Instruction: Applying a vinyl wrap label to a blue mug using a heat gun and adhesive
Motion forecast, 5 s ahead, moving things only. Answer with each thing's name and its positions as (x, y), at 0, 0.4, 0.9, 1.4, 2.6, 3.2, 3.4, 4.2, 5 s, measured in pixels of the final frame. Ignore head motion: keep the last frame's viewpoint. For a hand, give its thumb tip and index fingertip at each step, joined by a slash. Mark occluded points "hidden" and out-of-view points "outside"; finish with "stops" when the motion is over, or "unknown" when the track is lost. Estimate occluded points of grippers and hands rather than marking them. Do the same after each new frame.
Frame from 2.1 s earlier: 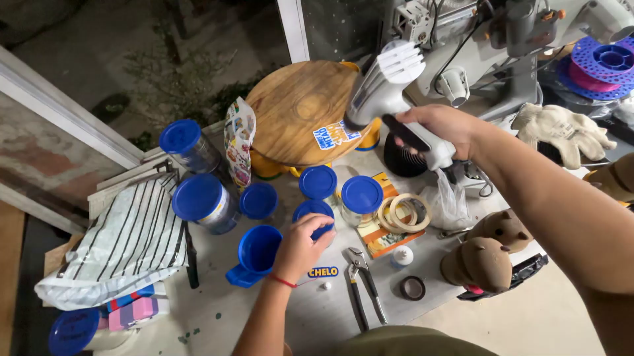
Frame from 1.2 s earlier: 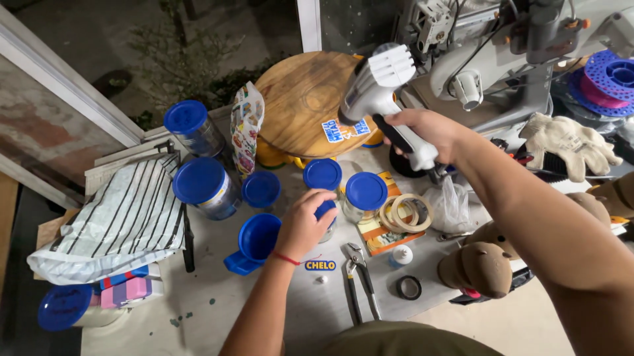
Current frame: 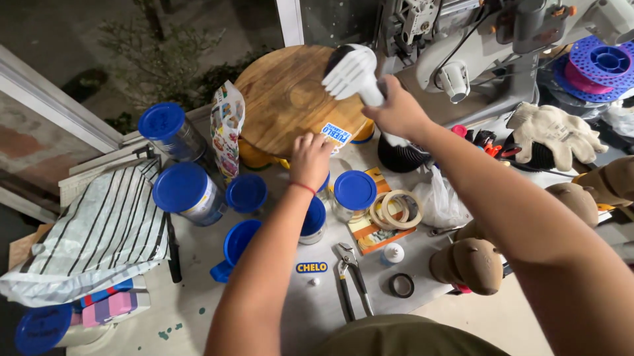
white and black heat gun: (363, 81) (316, 99) (323, 102) stops
white label with blue and yellow lettering: (333, 137) (317, 191) (313, 196) (366, 211) (355, 219) (381, 224) (387, 229) (389, 225) (386, 219)
small white and blue glue bottle: (392, 254) (392, 254) (392, 254) (392, 254) (404, 248) (407, 191) (398, 193) (411, 182) (424, 203)
left hand: (328, 148)/(328, 148) (304, 182)/(305, 176) (309, 189)/(311, 180) (350, 207)/(353, 192) (337, 198)/(351, 182) (344, 192)/(373, 182) (348, 189)/(383, 184) (345, 192)/(378, 177) (345, 189)/(375, 176)
right hand: (358, 110)/(376, 84) (329, 129)/(340, 92) (342, 133)/(349, 117) (381, 205)/(382, 195) (388, 259)/(405, 241) (409, 190)/(415, 170) (393, 193)/(406, 174) (395, 186)/(411, 166) (415, 207)/(431, 186)

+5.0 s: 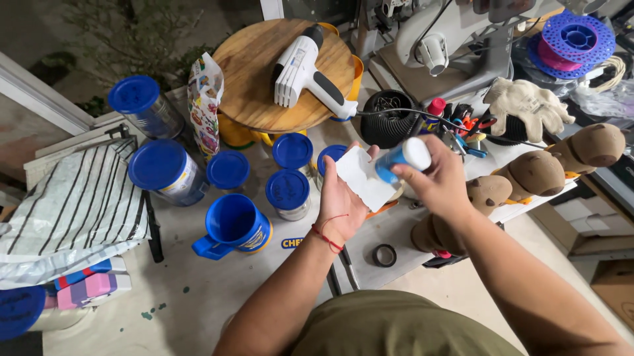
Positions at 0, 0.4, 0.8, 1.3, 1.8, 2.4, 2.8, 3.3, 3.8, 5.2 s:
white label with blue and yellow lettering: (366, 178) (363, 175) (358, 172) (363, 176) (364, 174) (342, 178) (303, 187) (227, 196) (155, 230) (380, 174)
small white and blue glue bottle: (401, 160) (416, 161) (423, 164) (411, 162) (419, 162) (406, 197) (368, 231) stops
blue mug with yellow stripe: (237, 225) (237, 225) (237, 225) (237, 225) (237, 225) (237, 225) (237, 225) (237, 225) (249, 224) (366, 186)
left hand: (325, 152)/(355, 140) (322, 151)/(352, 137) (317, 149)/(350, 135) (323, 151)/(356, 138) (322, 153)/(361, 142) (310, 161)/(340, 147) (262, 175)/(302, 156) (174, 188)/(225, 160) (88, 230)/(149, 188) (400, 193)/(377, 147)
right hand: (393, 167)/(408, 147) (408, 168)/(425, 149) (415, 171)/(431, 152) (402, 169)/(419, 148) (445, 154)/(427, 148) (399, 211)/(411, 180) (361, 242)/(366, 217) (308, 241)/(306, 236) (226, 223)/(227, 223) (401, 168)/(387, 172)

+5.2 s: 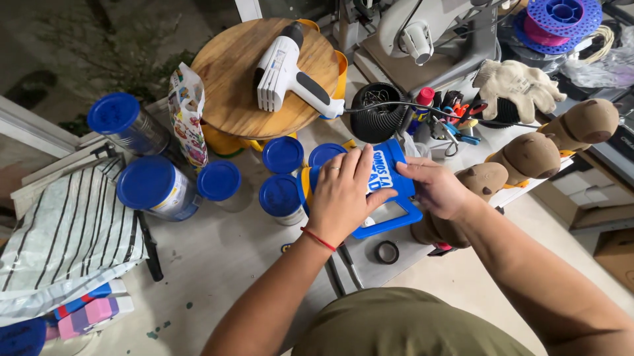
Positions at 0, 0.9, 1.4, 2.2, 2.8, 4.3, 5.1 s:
white label with blue and yellow lettering: (374, 173) (366, 171) (369, 168) (362, 165) (365, 169) (382, 172) (383, 159)
blue mug with yellow stripe: (362, 186) (369, 181) (356, 181) (368, 171) (369, 176) (364, 173) (367, 170)
left hand: (397, 191)/(369, 145) (368, 179)/(356, 141) (390, 180)/(374, 142) (359, 181)/(347, 141) (361, 190)/(348, 148) (402, 180)/(394, 133) (405, 161)/(388, 122)
right hand: (395, 165)/(381, 170) (400, 166)/(386, 167) (379, 175)/(378, 177) (384, 166)/(387, 167) (392, 166)/(387, 166) (386, 154)/(394, 167) (394, 137)/(390, 160)

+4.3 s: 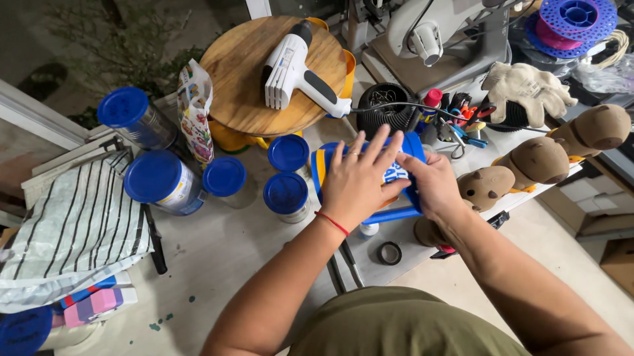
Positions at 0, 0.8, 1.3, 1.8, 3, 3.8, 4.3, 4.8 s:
white label with blue and yellow lettering: (388, 172) (390, 159) (390, 152) (383, 156) (383, 150) hidden hidden (355, 130)
blue mug with yellow stripe: (371, 173) (373, 169) (368, 164) (362, 165) (380, 158) (367, 157) (365, 162) (355, 140)
left hand: (409, 181)/(402, 134) (412, 162)/(396, 122) (411, 162)/(394, 121) (403, 168)/(393, 118) (400, 174)/(363, 124) (417, 140)/(402, 107) (414, 146)/(397, 112) (402, 199)/(390, 165)
right hand: (393, 154)/(401, 168) (402, 137)/(397, 160) (402, 129)/(397, 155) (393, 136)/(390, 162) (411, 128)/(406, 148) (410, 124)/(406, 151) (409, 125)/(402, 152) (396, 113)/(395, 126)

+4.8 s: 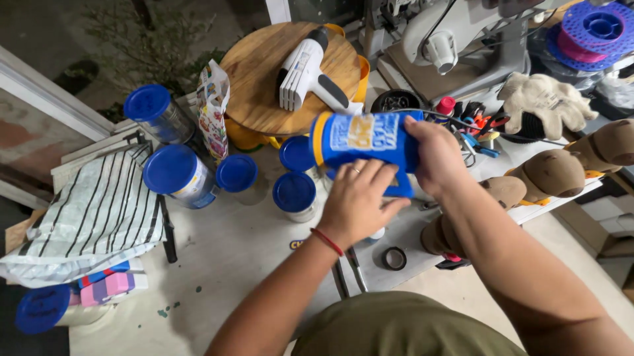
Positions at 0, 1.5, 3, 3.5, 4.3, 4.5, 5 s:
blue mug with yellow stripe: (365, 143) (245, 227) (281, 193) (337, 194) (273, 206) (227, 223) (301, 212)
blue and yellow CHELO name tag: (297, 244) (313, 243) (349, 184) (348, 193) (357, 175) (353, 166) (332, 164)
left hand: (406, 202)/(396, 168) (307, 238)/(312, 238) (243, 172)/(247, 166) (308, 156)/(309, 141) (250, 192)/(250, 193) (238, 226)/(233, 224) (248, 198)/(252, 184)
right hand: (404, 118)/(403, 130) (380, 206)/(375, 187) (348, 159)/(349, 148) (340, 169)/(342, 154) (362, 155)/(362, 149) (368, 153)/(368, 151) (351, 160)/(334, 156)

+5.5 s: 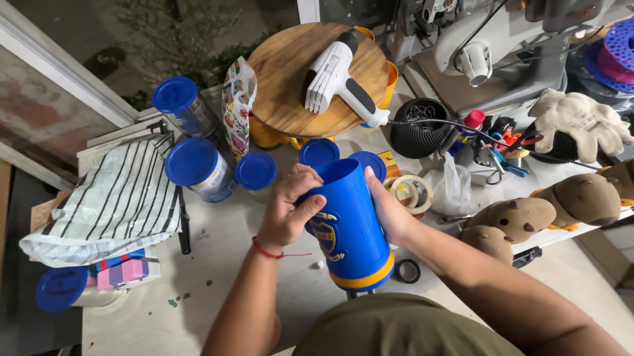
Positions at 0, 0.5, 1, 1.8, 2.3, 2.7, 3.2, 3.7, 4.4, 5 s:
white and black heat gun: (335, 78) (335, 78) (335, 78) (429, 37) (399, 46) (380, 50) (370, 51) (367, 56) (359, 63) (374, 54)
blue mug with yellow stripe: (349, 224) (258, 220) stops
blue and yellow CHELO name tag: (360, 154) (367, 141) (319, 141) (339, 90) (341, 97) stops
left hand: (323, 196)/(324, 198) (274, 233)/(270, 229) (320, 151)/(322, 147) (328, 102)/(337, 90) (336, 170)/(339, 165) (334, 264)/(338, 259) (344, 255)/(349, 251) (341, 248)/(348, 243) (339, 244)/(345, 240) (333, 243)/(339, 237)
right hand: (349, 162)/(332, 184) (381, 135)/(382, 121) (326, 134)/(329, 127) (414, 58)/(413, 41) (400, 64)/(395, 66) (384, 68)/(403, 70) (363, 74)/(356, 71) (361, 77)/(386, 81) (355, 82)/(381, 88) (369, 73)/(395, 78)

